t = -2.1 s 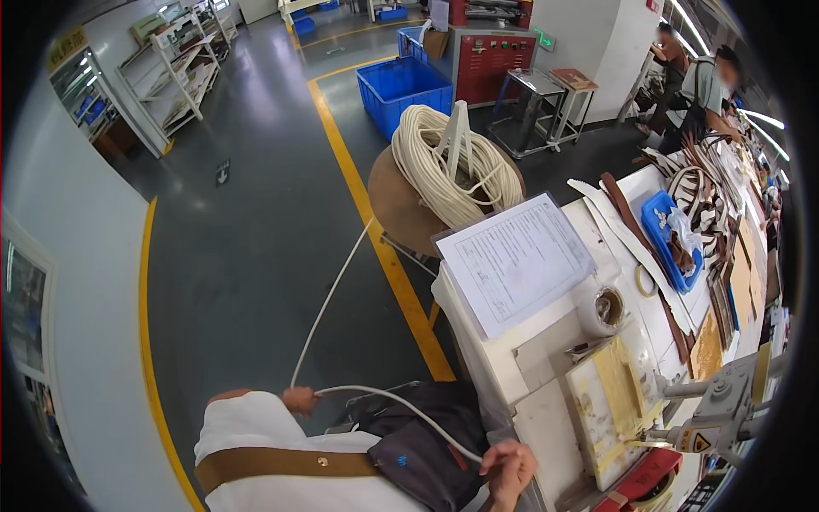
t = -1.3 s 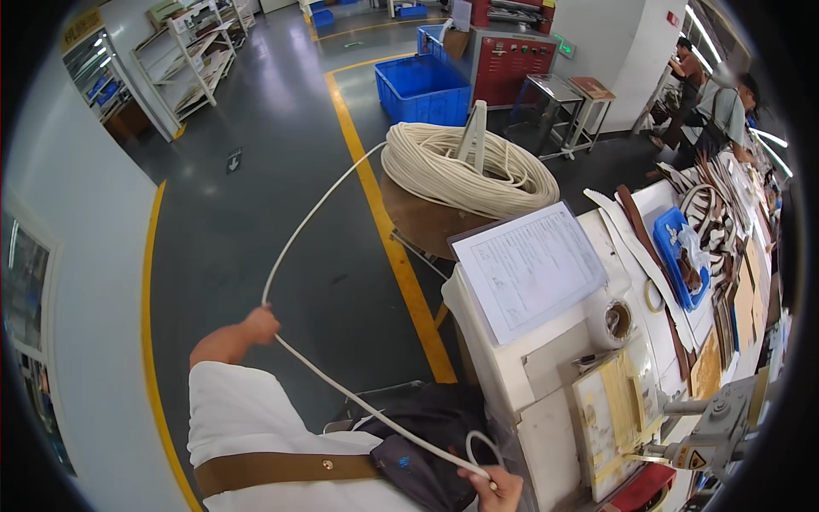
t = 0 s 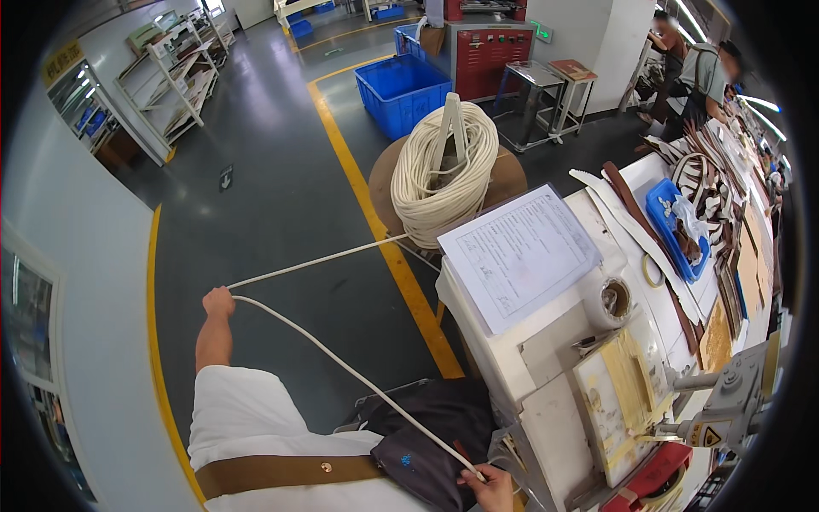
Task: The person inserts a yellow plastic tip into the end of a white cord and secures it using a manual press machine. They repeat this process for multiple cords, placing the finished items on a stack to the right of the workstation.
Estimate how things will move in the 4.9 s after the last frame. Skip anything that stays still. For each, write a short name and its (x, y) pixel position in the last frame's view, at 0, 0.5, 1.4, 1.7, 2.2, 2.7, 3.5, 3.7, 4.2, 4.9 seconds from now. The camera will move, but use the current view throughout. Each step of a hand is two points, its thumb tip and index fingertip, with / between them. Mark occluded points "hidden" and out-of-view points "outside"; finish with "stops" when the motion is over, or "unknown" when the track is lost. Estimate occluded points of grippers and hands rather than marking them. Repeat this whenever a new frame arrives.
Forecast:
white cord: (335, 360) (339, 363) (388, 375) (388, 380) (427, 395) (415, 402) (396, 384) (486, 482) (436, 359) (485, 378)
coil of white cord on a rotating reel: (445, 172) (443, 170) (450, 164) (450, 164) (438, 161) (438, 161) (468, 158) (451, 154) (498, 167) (451, 170)
left hand: (228, 300)/(225, 298) (228, 327)/(224, 325) (338, 431)/(331, 434) (334, 446)/(326, 447) (427, 409)/(424, 409) (441, 316)/(429, 301) (411, 294)/(403, 293) (391, 321)/(383, 327) (416, 383)/(414, 381) (418, 272)/(421, 283)
right hand: (465, 472)/(463, 476) (464, 466)/(462, 468) (383, 379)/(394, 383) (384, 381)/(400, 365) (379, 420)/(376, 408) (468, 484)/(462, 483) outside outside (437, 376)/(440, 369) (507, 451)/(501, 454)

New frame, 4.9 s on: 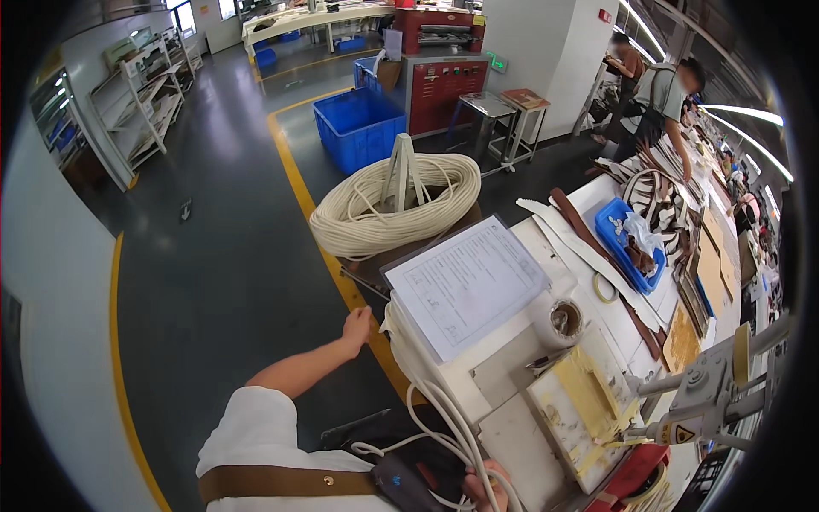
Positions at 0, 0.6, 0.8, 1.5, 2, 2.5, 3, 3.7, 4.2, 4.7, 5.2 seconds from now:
white cord: (442, 403) (456, 420) (450, 421) (416, 428) (402, 433) (370, 455) (379, 460) (356, 375) (365, 421) (352, 414) (388, 369)
coil of white cord on a rotating reel: (395, 205) (398, 198) (396, 198) (389, 201) (392, 197) (409, 197) (406, 198) (384, 205) (393, 198) (395, 197) (336, 189)
left hand: (368, 306)/(372, 316) (402, 273)/(398, 279) (397, 268)/(388, 272) (373, 271)/(345, 265) (391, 311)/(381, 296) (358, 406)/(353, 402) (295, 457)/(292, 455) (303, 452)/(302, 453) (295, 461)/(293, 462) (296, 464)/(293, 465) (421, 467)/(416, 456)
right hand: (471, 470)/(466, 474) (478, 472)/(472, 474) (467, 465)/(461, 468) (437, 458)/(433, 459) (422, 465)/(420, 465) (405, 460)/(405, 458) (405, 468)/(405, 464) (378, 410)/(375, 411) (373, 384)/(383, 367) (362, 398)/(359, 388) (366, 414)/(382, 391)

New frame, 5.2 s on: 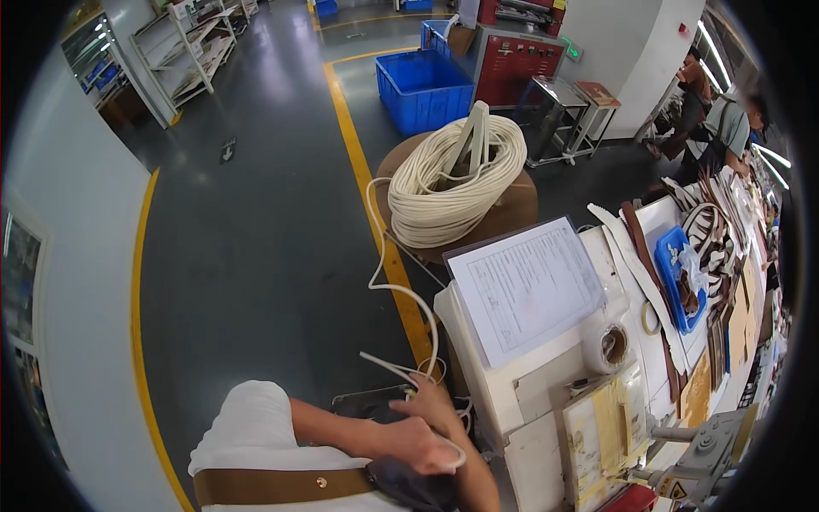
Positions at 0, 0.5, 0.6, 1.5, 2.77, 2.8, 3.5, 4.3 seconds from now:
white cord: (429, 358) (430, 403) (423, 390) (448, 354) (446, 383) (446, 384) (441, 373) (420, 417)
coil of white cord on a rotating reel: (457, 179) (464, 174) (469, 172) (478, 181) (463, 179) (462, 180) (471, 179) (466, 183)
left hand: (440, 467)/(437, 455) (416, 385)/(419, 369) (393, 355)/(384, 348) (421, 368)/(428, 358) (421, 450)/(413, 436) (415, 452)/(405, 437) (393, 359)/(389, 355) (391, 328)/(378, 322)
right hand: (394, 399)/(414, 376) outside outside (507, 444)/(524, 404) (432, 434)/(432, 425) (433, 437)/(434, 429) (491, 454)/(490, 422) outside/(517, 511)

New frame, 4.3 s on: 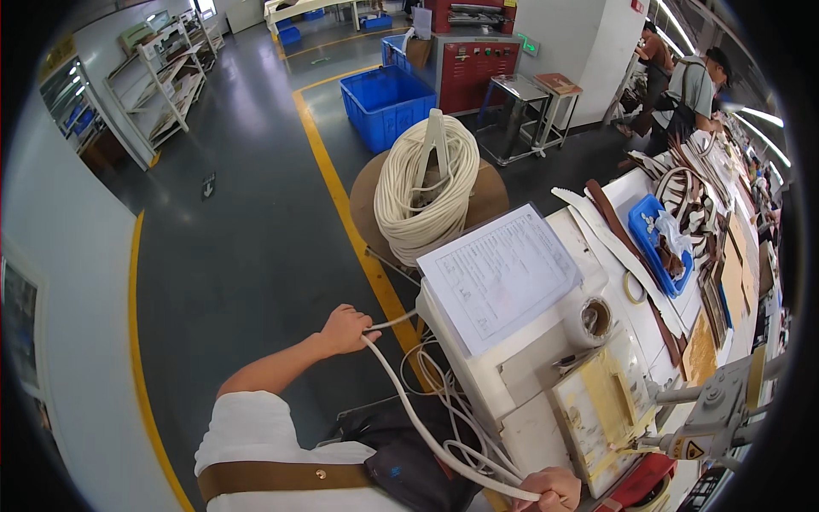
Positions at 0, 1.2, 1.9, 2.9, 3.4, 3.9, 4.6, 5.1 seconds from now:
white cord: (412, 412) (422, 421) (423, 406) (547, 467) (555, 455) (580, 407) stops
coil of white cord on a rotating reel: (427, 186) (435, 180) (448, 187) (448, 171) stops
left hand: (379, 334)/(366, 330) (405, 356)/(405, 344) (423, 289)/(428, 272) (388, 244)/(395, 241) (487, 394)/(502, 369) (548, 355)/(558, 351) (549, 369)/(559, 365) (550, 364)/(557, 361)
right hand: (550, 497)/(520, 494) (555, 458)/(529, 466) (500, 464)/(488, 473) (562, 480)/(562, 475) outside/(600, 500) (589, 455)/(600, 454) stops

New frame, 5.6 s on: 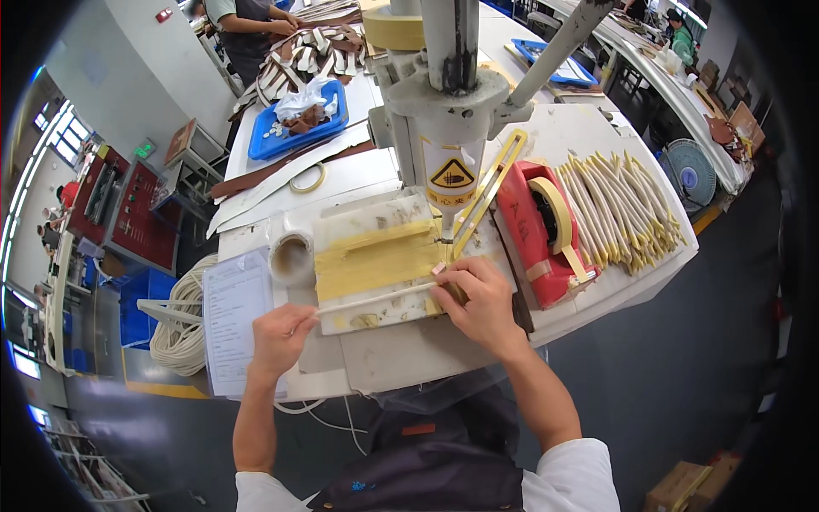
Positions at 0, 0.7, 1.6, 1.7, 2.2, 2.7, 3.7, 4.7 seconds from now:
white cord: (374, 298) (359, 291) (463, 316) (479, 323) (483, 370) (495, 387) (517, 394) (526, 397)
small piece of yellow tape: hidden hidden (588, 300) (596, 334) (453, 401) (462, 407) (482, 419) (480, 408)
left hand: (313, 320)/(313, 313) (318, 318)/(316, 311) (394, 372)/(405, 364) (408, 375)/(419, 365) (436, 398)/(445, 382) (440, 406)/(447, 396) (475, 427)/(481, 437) (470, 422)/(472, 404)
right hand: (437, 290)/(443, 277) (576, 244)/(583, 260) (592, 296)/(588, 306) (595, 317)/(589, 328) (448, 406)/(459, 402) (449, 411)/(459, 404) (480, 400)/(477, 386) (484, 410)/(484, 400)

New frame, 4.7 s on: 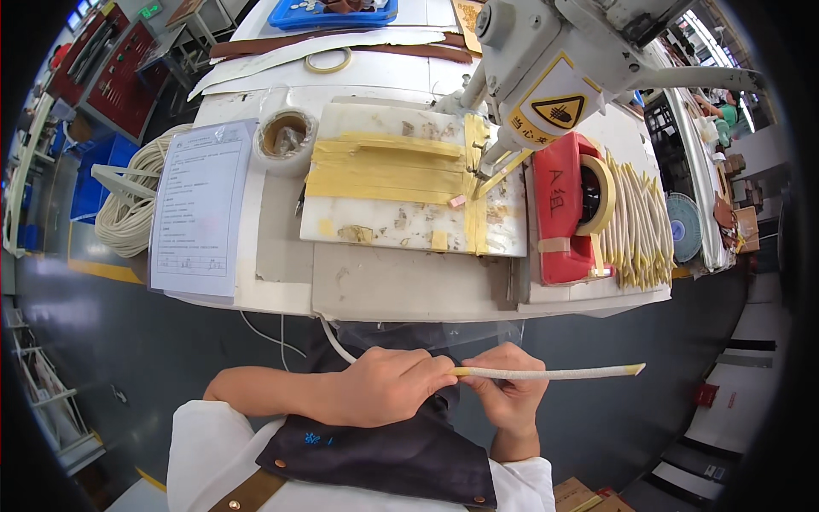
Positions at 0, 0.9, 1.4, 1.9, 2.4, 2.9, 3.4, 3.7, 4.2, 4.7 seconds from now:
white cord: (512, 374) (516, 375) (497, 361) (388, 302) (436, 229) (439, 208) (446, 201) (454, 197) (461, 195) (468, 189)
small piece of yellow tape: (461, 371) (463, 377) (448, 377) (316, 323) (406, 245) (425, 215) (436, 206) (458, 195) (465, 192) (471, 186)
left hand: (446, 384)/(453, 365) (453, 383)/(450, 367) (440, 370)/(428, 400) (272, 334)/(273, 317) (358, 266)/(362, 252) (386, 240)/(388, 226) (391, 238)/(405, 215) (404, 234)/(416, 215) (421, 225)/(437, 207) (424, 222)/(431, 213)
right hand: (463, 374)/(467, 364) (452, 376)/(458, 359) (468, 383)/(449, 376) (460, 286)/(443, 276) (501, 191)/(492, 192) (497, 173)/(506, 165) (503, 175)/(505, 168) (506, 175)/(506, 167) (506, 177)/(505, 167) (525, 224)/(536, 188)

